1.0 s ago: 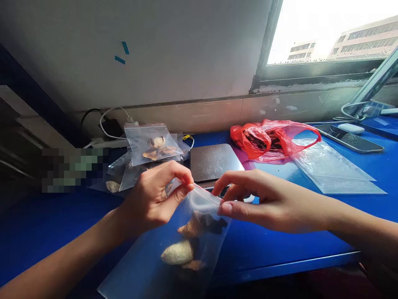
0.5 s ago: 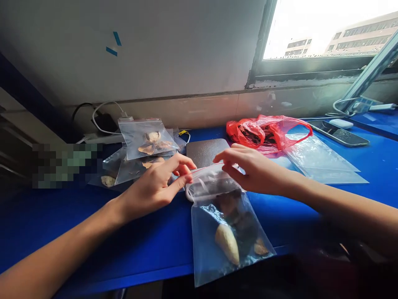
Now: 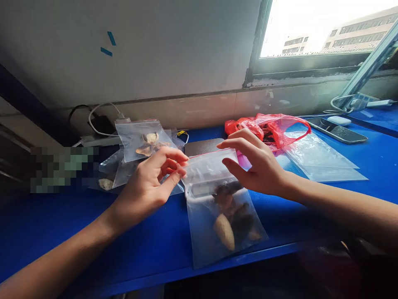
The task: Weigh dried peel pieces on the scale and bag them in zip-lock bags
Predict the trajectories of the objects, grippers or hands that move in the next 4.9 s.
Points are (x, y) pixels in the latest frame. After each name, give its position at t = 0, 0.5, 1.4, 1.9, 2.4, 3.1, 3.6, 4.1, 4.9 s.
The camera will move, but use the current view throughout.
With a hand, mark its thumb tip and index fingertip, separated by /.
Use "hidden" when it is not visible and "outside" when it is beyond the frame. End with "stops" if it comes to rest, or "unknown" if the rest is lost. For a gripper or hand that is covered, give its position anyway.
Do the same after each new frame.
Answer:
clear zip-lock bag of dried peel and dark pieces: (221, 208) (249, 244) (240, 240) (247, 247) (233, 239) (202, 205) (119, 151) (97, 152) (126, 143)
left hand: (185, 170)/(185, 163) (195, 194)/(217, 197) (201, 194)/(203, 207) (204, 201)/(204, 216) (188, 199)/(193, 213) (149, 166)/(157, 180) (89, 128)/(88, 129) (75, 120)/(71, 121) (101, 127)/(79, 115)
right hand: (226, 159)/(218, 151) (212, 191)/(210, 190) (214, 199)/(210, 204) (219, 203)/(223, 214) (225, 193)/(230, 202) (263, 132)/(259, 140) (233, 189)/(232, 197) (232, 193)/(231, 197) (231, 194)/(229, 196)

